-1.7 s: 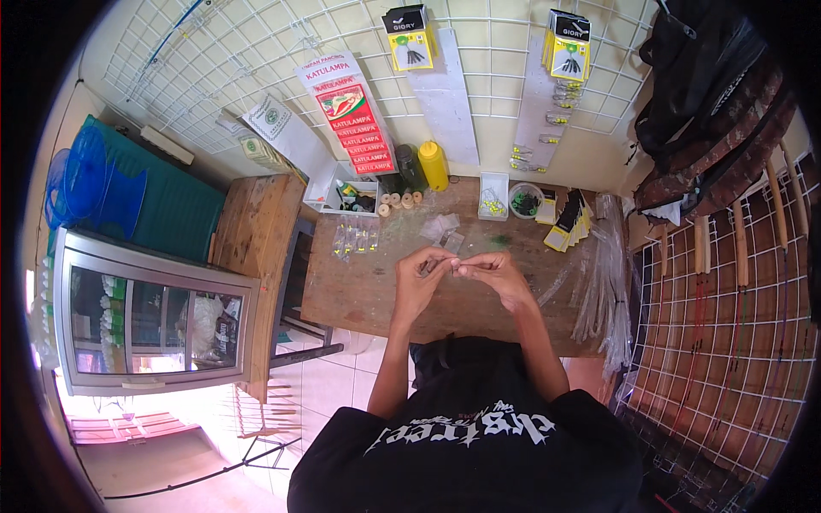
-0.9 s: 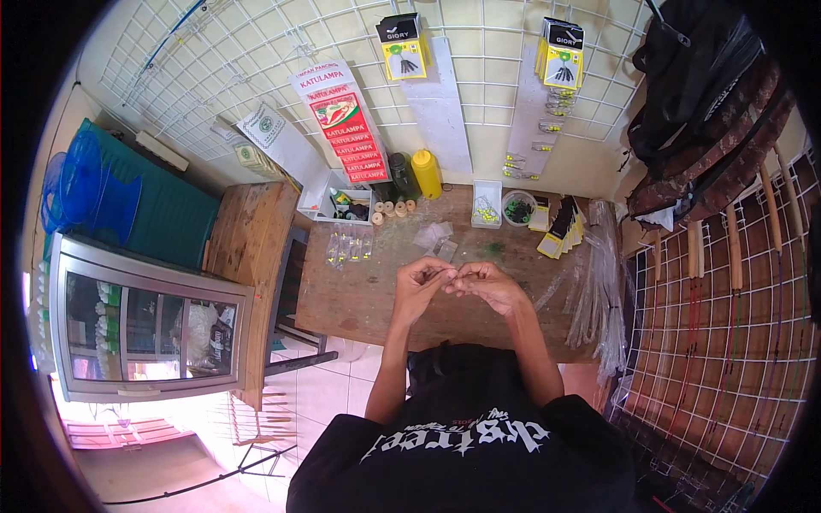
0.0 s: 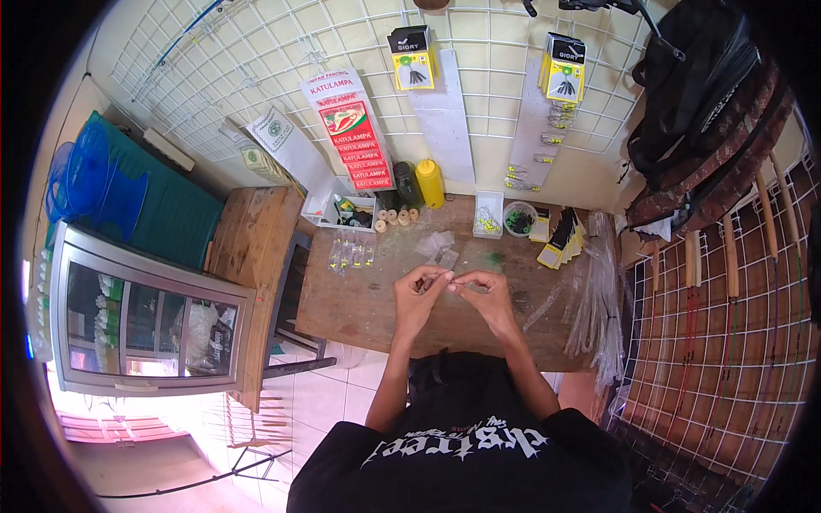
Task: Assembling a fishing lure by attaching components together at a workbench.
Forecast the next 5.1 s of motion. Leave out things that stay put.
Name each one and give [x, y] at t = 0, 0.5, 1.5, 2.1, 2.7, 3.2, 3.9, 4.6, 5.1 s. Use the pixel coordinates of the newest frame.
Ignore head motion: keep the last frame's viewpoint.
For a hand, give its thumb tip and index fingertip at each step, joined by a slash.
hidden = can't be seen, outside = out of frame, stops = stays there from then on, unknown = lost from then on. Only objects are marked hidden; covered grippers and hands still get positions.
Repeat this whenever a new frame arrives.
hook rig with yellow beads: [452, 281] [454, 280] [456, 279] [453, 296] [450, 303] [446, 311] [474, 311] stops
small clear plastic bag: [446, 259] [446, 259] [446, 259] [446, 259] [446, 259] [446, 259] [446, 259] [424, 266] [418, 265]
left hand: [447, 275]/[447, 272] [450, 279]/[448, 276] [439, 270]/[438, 260] [451, 299]/[450, 293] [450, 309]/[448, 303] [449, 316]/[445, 311] [443, 277]/[428, 259] stops
right hand: [454, 289]/[455, 282] [455, 291]/[459, 284] [458, 287]/[462, 285] [453, 303]/[455, 298] [451, 307]/[454, 296] [448, 314]/[451, 310] [479, 314]/[482, 307] [478, 309]/[482, 304] [480, 307]/[485, 303]

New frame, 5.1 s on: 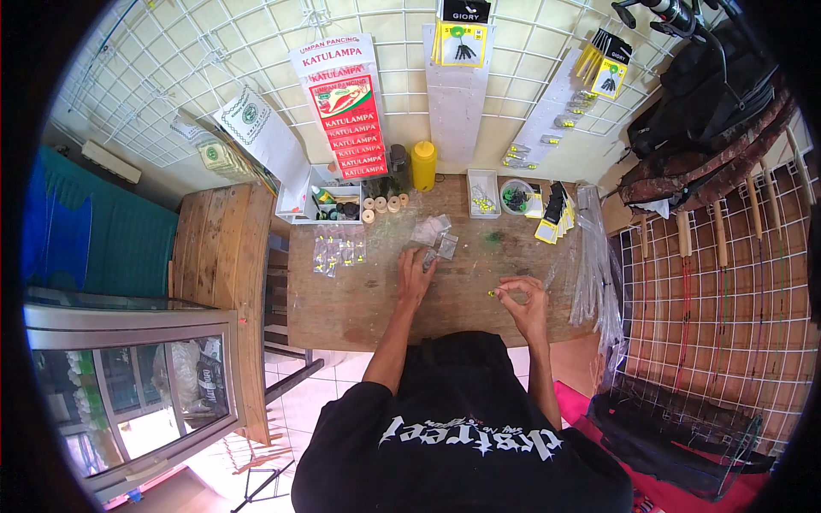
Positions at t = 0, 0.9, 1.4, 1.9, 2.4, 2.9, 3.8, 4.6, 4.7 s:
hook rig with yellow beads: [491, 294] [474, 262] [471, 266] [467, 264] [463, 264] [469, 267] [486, 262] [478, 269] [479, 269]
small clear plastic bag: [427, 258] [466, 268] [464, 276] [470, 280] [470, 277] [477, 279] [491, 269] [484, 276] [485, 276]
left hand: [435, 261]/[426, 248] [464, 273]/[468, 256] [467, 273]/[472, 256] [475, 272]/[471, 230] [482, 272]/[476, 234] [490, 279]/[484, 240] [482, 259]/[499, 249] [503, 274]/[492, 241] [502, 274]/[492, 242]
right hand: [498, 294]/[502, 289] [486, 260]/[489, 252] [483, 263]/[487, 254] [490, 268]/[490, 259] [492, 267]/[488, 255] [498, 272]/[494, 254] [516, 260]/[511, 254] [506, 263]/[504, 257] [505, 264]/[504, 258]

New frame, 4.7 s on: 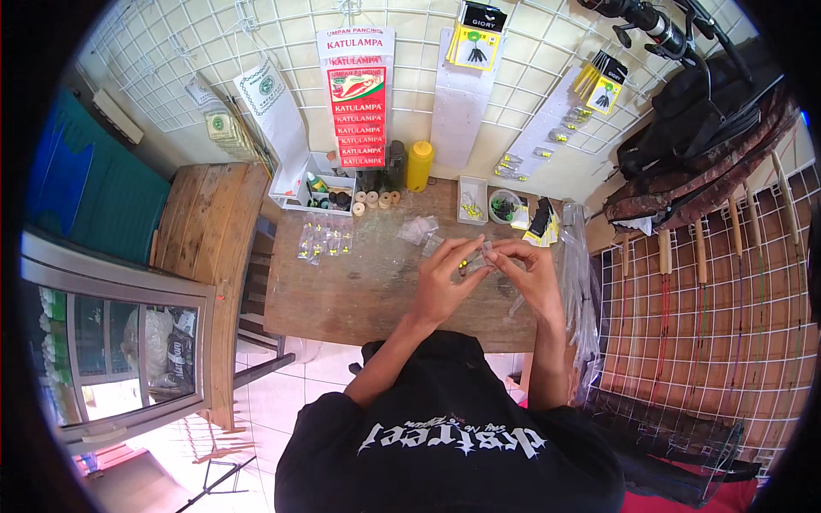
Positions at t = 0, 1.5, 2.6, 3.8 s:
left hand: [487, 270]/[481, 237] [482, 269]/[479, 238] [481, 273]/[478, 243] [475, 269]/[479, 256]

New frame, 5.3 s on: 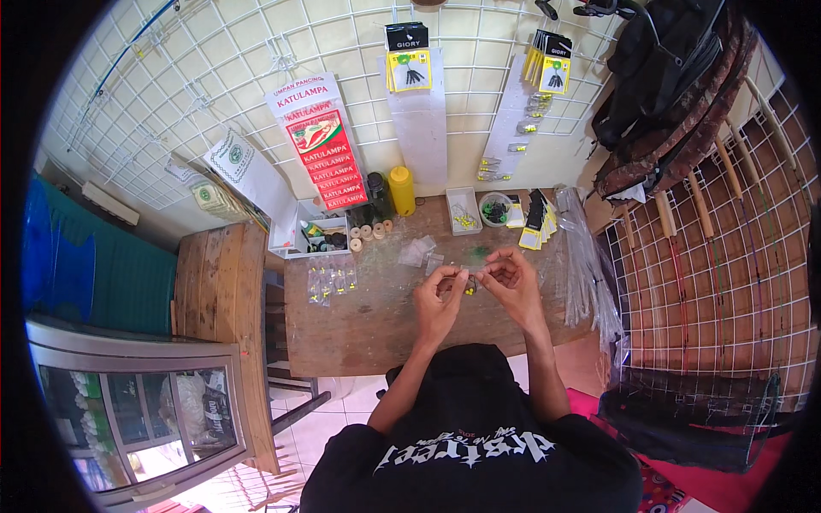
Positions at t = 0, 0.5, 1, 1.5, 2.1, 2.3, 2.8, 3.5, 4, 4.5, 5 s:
hook rig with yellow beads: [470, 290] [463, 294] [430, 292] [344, 299] stops
small clear plastic bag: [471, 281] [465, 286] [431, 285] [342, 296] stops
left hand: [463, 274]/[463, 275] [462, 278]/[461, 277] [428, 279]/[428, 279] [341, 294]/[339, 291] [366, 314]/[354, 303] [371, 309]/[359, 297] [435, 305]/[428, 286] [444, 288]/[440, 269] [449, 297]/[451, 281] [450, 291]/[448, 278] [444, 263]/[439, 252]
right hand: [481, 275]/[489, 259] [474, 281]/[481, 265] [444, 284]/[449, 266] [441, 300]/[442, 288] [456, 300]/[455, 293] [462, 299]/[461, 292] [471, 254]/[470, 247] [473, 226]/[470, 222] [464, 228]/[460, 224] [466, 220]/[466, 215] [466, 203]/[463, 199]

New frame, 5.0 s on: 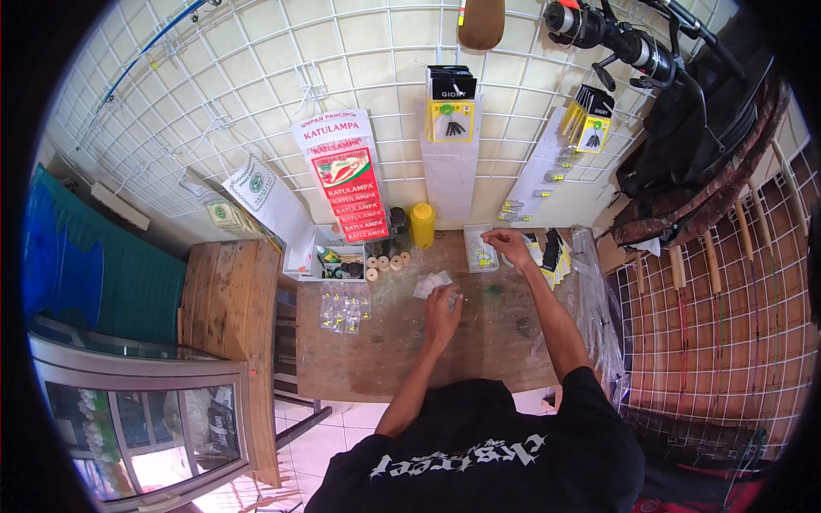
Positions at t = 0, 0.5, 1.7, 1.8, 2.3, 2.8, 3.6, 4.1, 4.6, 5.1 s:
hook rig with yellow beads: [484, 246] [475, 255] [476, 289] [478, 289] [476, 277] [474, 278] [454, 285] [469, 305] [429, 309] [408, 322]
left hand: [460, 299]/[456, 287] [475, 261]/[474, 245] [467, 288]/[468, 280] [469, 288]/[470, 278] [468, 276]/[469, 267] [467, 277]/[467, 269] [447, 281]/[445, 266] [469, 296]/[468, 284] [429, 304]/[431, 298] [399, 313]/[401, 310]
right hand: [486, 239]/[483, 235] [481, 255]/[477, 250] [482, 290]/[492, 287] [482, 291]/[492, 286] [489, 284]/[497, 274] [475, 288]/[481, 277] [490, 284]/[493, 278] [481, 292]/[483, 286] [489, 254]/[489, 250] [478, 258]/[475, 256]

